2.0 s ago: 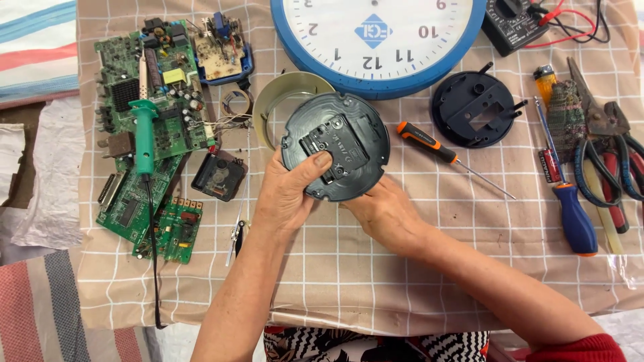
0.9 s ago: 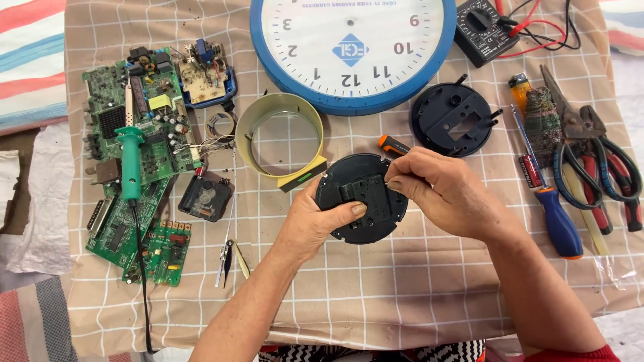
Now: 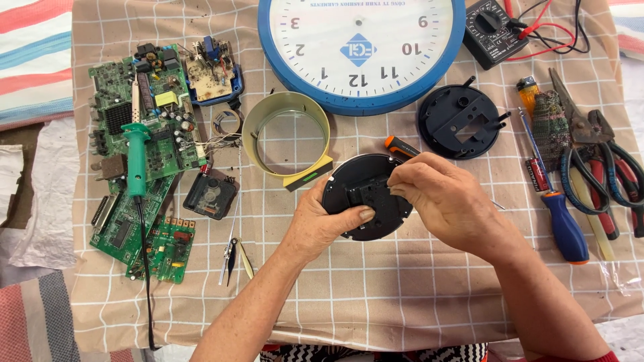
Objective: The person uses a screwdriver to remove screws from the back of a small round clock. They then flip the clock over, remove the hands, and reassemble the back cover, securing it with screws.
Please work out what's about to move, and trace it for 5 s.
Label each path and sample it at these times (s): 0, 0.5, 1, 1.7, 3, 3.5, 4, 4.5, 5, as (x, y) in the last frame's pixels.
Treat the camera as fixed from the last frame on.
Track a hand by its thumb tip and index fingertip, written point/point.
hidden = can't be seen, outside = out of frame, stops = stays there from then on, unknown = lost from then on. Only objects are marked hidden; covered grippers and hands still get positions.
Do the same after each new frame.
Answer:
small round black clock body: (367, 197) (370, 201) (371, 204) (370, 202) (372, 209) (375, 211) (373, 211) (377, 215) (376, 215)
left hand: (371, 213)/(359, 181) (374, 218)/(363, 181) (373, 221)/(362, 187) (374, 217)/(362, 182) (381, 223)/(369, 191) (381, 226)/(377, 193) stops
right hand: (395, 185)/(386, 184) (400, 188)/(392, 190) (406, 194)/(398, 196) (399, 188)/(389, 188) (400, 189)/(384, 192) (418, 199)/(390, 197) (413, 208)/(391, 198) (401, 196)/(388, 197) (396, 195)/(388, 196)

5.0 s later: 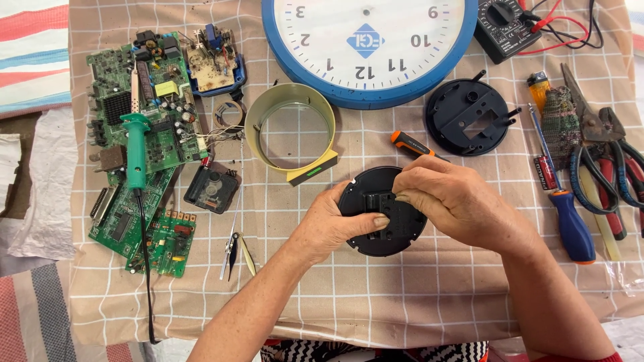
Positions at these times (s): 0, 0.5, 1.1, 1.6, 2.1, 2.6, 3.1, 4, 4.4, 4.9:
small round black clock body: (382, 211) (380, 211) (380, 209) (374, 200) (358, 184) (370, 196) stops
orange and black screwdriver: (435, 155) (435, 155) (435, 155) (435, 155) (435, 155) (449, 167) hidden hidden (450, 150) (438, 149)
left hand: (384, 222)/(385, 187) (384, 220)/(383, 184) (388, 216)/(378, 185) (379, 208)/(368, 176) (355, 194)/(354, 162) (366, 203)/(367, 172) stops
right hand: (403, 192)/(395, 192) (400, 191)/(394, 194) (398, 180)/(390, 182) (432, 152)/(429, 146) (520, 128)/(522, 131) (457, 173)/(459, 175) (594, 105)/(602, 95) (422, 151)/(431, 135) (406, 159)/(421, 143) (403, 157)/(417, 145)

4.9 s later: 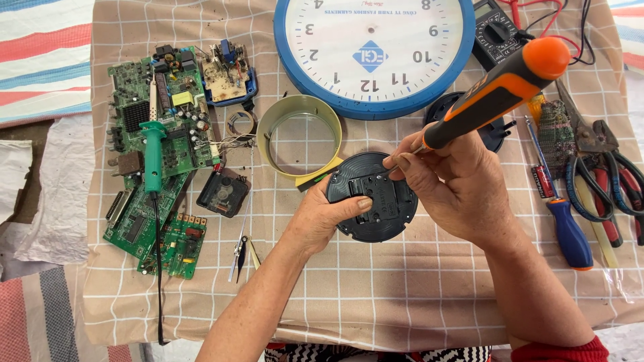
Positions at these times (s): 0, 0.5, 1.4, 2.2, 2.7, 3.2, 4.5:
orange and black screwdriver: (440, 134) (435, 135) (418, 154) (420, 171) (422, 160) (435, 174) (451, 160)
right hand: (406, 160)/(420, 148) (403, 159)/(416, 149) (395, 175)/(389, 163) (388, 182)/(398, 174) (387, 175)/(400, 168) (401, 188)/(401, 175) (396, 179)/(409, 172)

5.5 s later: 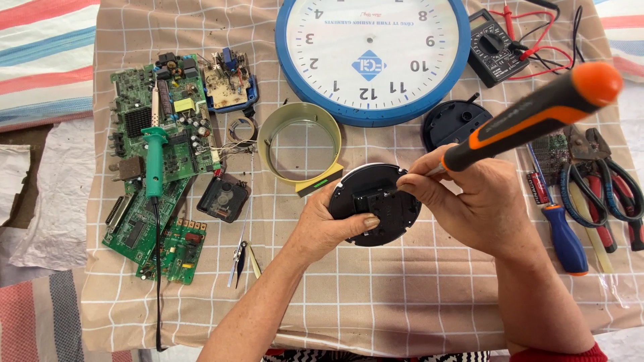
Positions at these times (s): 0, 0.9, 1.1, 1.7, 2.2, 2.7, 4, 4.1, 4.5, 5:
small round black clock body: (374, 204) (349, 179) stops
orange and black screwdriver: (459, 157) (432, 188) (429, 188) (419, 202) (408, 205) (417, 206) (404, 201) (397, 201) (401, 197) (380, 187)
left hand: (376, 220)/(376, 189) (345, 187)/(337, 165) (344, 186)/(337, 164) (346, 187)/(336, 164) (349, 190)/(342, 163) stops
right hand: (406, 183)/(418, 174) (387, 201)/(385, 193) (383, 201)/(383, 194) (374, 210)/(379, 202) (364, 213)/(380, 205) (374, 209)/(365, 202) (375, 205)/(360, 199) (376, 205)/(362, 201) (363, 205)/(372, 209) (361, 207)/(354, 197)

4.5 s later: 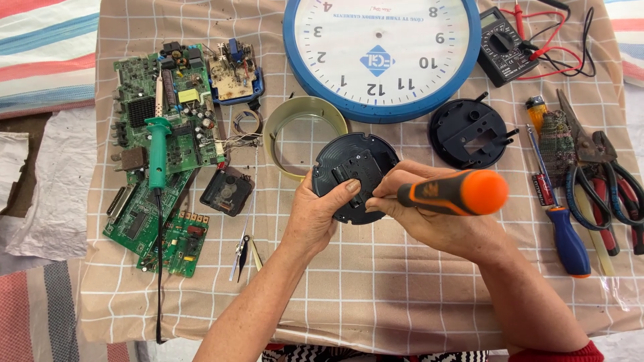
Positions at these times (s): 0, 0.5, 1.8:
orange and black screwdriver: (411, 195) (388, 185) (396, 184)
right hand: (372, 203)/(380, 207) (368, 205)/(361, 195) (365, 202)/(365, 201)

